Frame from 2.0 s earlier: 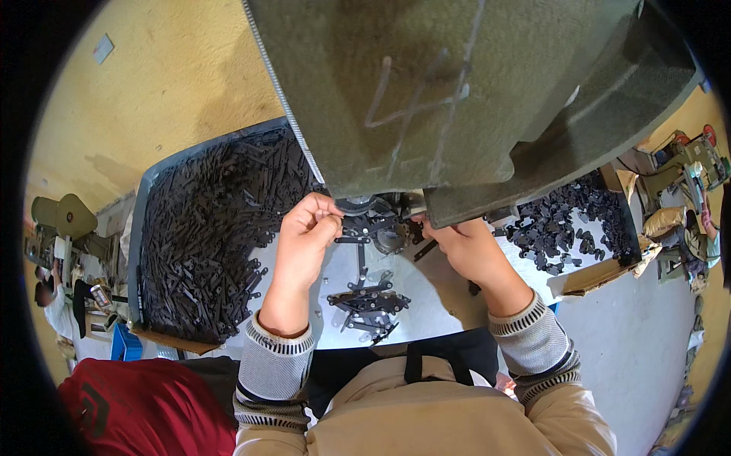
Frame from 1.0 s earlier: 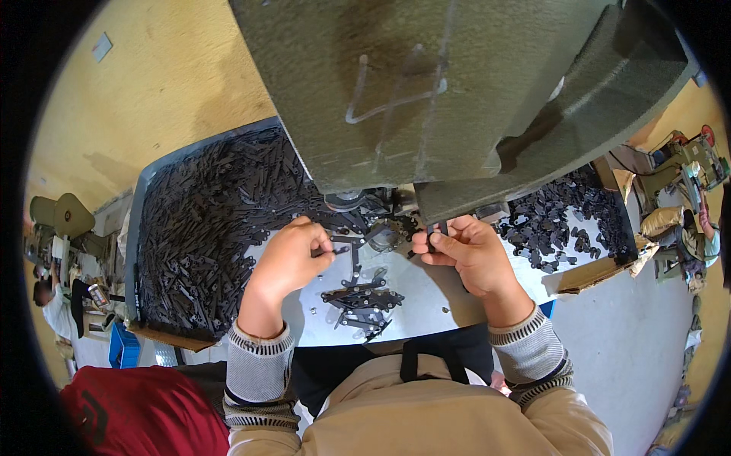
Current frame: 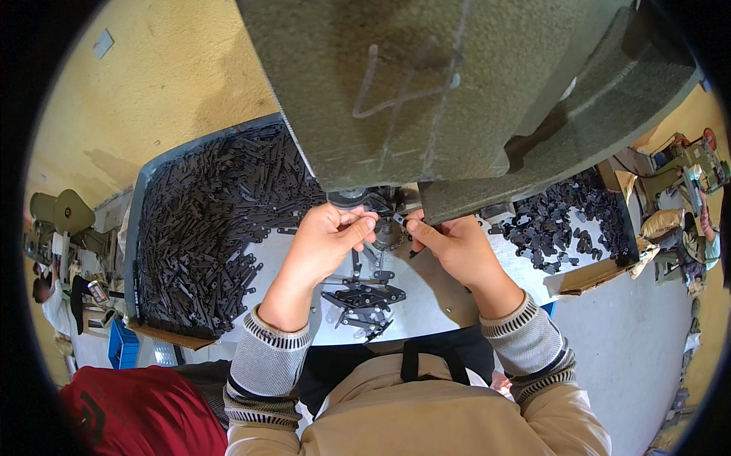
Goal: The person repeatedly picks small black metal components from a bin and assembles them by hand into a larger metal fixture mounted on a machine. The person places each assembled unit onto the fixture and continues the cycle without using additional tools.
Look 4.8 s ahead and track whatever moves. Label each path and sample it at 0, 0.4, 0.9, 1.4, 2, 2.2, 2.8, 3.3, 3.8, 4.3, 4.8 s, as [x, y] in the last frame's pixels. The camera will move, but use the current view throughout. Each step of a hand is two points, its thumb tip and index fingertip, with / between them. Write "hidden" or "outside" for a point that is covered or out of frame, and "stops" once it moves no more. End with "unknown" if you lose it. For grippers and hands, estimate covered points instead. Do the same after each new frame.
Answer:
long black metal strip: [370, 215] [374, 224] [370, 219] [344, 216] hidden hidden hidden hidden hidden hidden hidden
short black metal link: [401, 220] [407, 217] [401, 219] [374, 216] hidden hidden hidden hidden hidden hidden hidden
long black metal strip: hidden hidden hidden hidden [300, 234] [299, 239] [351, 224] [344, 224] [342, 231] [368, 263] [362, 249]
left hand: [376, 219]/[372, 221] [364, 227]/[363, 227] [356, 217]/[356, 218] [325, 207]/[324, 199] [299, 237]/[298, 229] [297, 243]/[299, 235] [373, 227]/[366, 221] [335, 212]/[338, 210] [327, 234]/[336, 223] [364, 252]/[363, 241] [351, 249]/[352, 255]
right hand: [411, 225]/[408, 228] [421, 220]/[423, 214] [421, 226]/[421, 220] [393, 228]/[397, 217] [446, 210]/[428, 214] [441, 212]/[421, 217] [436, 214]/[425, 219] [440, 214]/[429, 215] [430, 254]/[425, 243] [423, 258]/[425, 252] [425, 242]/[412, 239]

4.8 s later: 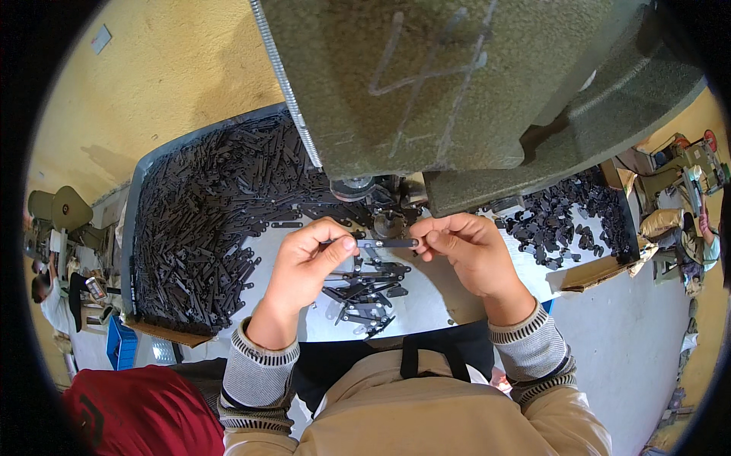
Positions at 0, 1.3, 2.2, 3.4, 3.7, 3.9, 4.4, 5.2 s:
long black metal strip: hidden [313, 208] [376, 211] [370, 210] [350, 207] [347, 211] [350, 209] hidden
short black metal link: hidden hidden [413, 214] [401, 215] [379, 205] [377, 210] hidden hidden
left hand: [352, 242]/[353, 249] [305, 209]/[312, 206] [367, 210]/[368, 206] [354, 206]/[356, 209] [326, 204]/[329, 198] [326, 206]/[327, 197] [335, 210]/[335, 199] [327, 207]/[325, 198]
right hand: [428, 236]/[415, 232] [449, 210]/[442, 201] [424, 219]/[422, 227] [471, 259]/[473, 253] [414, 225]/[418, 219] [397, 208]/[403, 196] [438, 241]/[434, 231] [443, 234]/[444, 230]

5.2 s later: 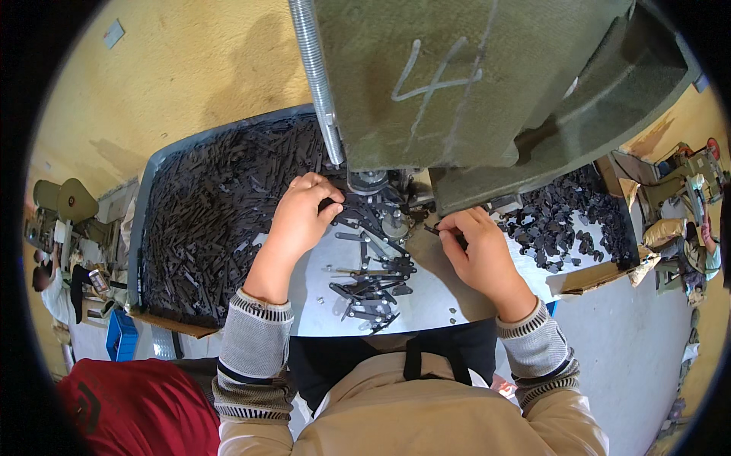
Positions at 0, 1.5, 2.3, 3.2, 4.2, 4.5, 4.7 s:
long black metal strip: [328, 204] [380, 218] [354, 210] hidden hidden hidden hidden
short black metal link: [433, 229] [407, 224] [383, 214] hidden hidden hidden hidden
long black metal strip: hidden hidden hidden [294, 194] [363, 202] [387, 209] [385, 208]
left hand: [337, 208]/[336, 199] [369, 216]/[368, 216] [332, 202]/[333, 192] [302, 194]/[301, 186] [365, 203]/[360, 198] [381, 204]/[370, 208] [378, 206]/[370, 210]
right hand: [447, 236]/[449, 232] [454, 238]/[456, 228] [405, 213]/[411, 197] [462, 227]/[460, 220] [423, 225]/[420, 226] [426, 223]/[427, 220] [423, 224]/[425, 215]

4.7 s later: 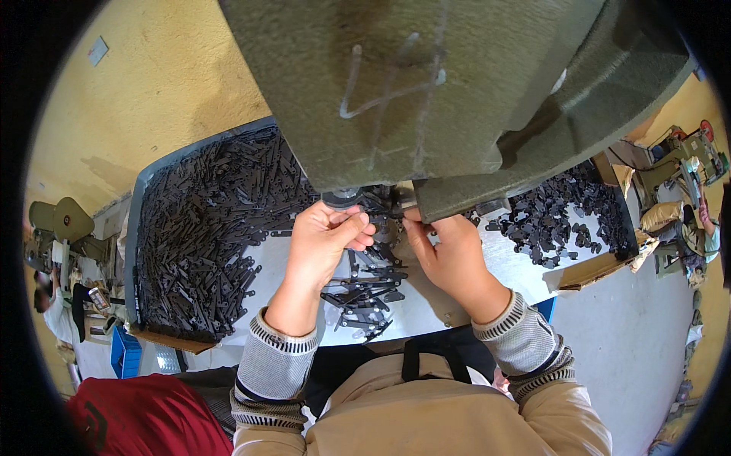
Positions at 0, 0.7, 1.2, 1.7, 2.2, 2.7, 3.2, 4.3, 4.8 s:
long black metal strip: [372, 213] [370, 224] [369, 217] [348, 213] [344, 217] hidden hidden hidden hidden
short black metal link: [396, 215] [398, 227] [399, 223] [386, 220] [372, 218] hidden hidden hidden hidden
short black metal link: hidden hidden hidden hidden hidden hidden hidden [391, 316] [435, 242]
left hand: [365, 212]/[357, 216] [356, 224]/[356, 222] [353, 213]/[353, 216] [332, 205]/[331, 206] [323, 207]/[320, 198] [319, 215]/[315, 211] [335, 258]/[336, 245] [345, 294]/[346, 280] [326, 223]/[325, 218]
right hand: [412, 228]/[413, 219] [473, 264]/[474, 254] [456, 254]/[460, 244] [441, 247]/[443, 236] [398, 228]/[399, 214] [460, 223]/[455, 207] [454, 220]/[454, 210] [403, 308]/[396, 298] [441, 242]/[436, 245]

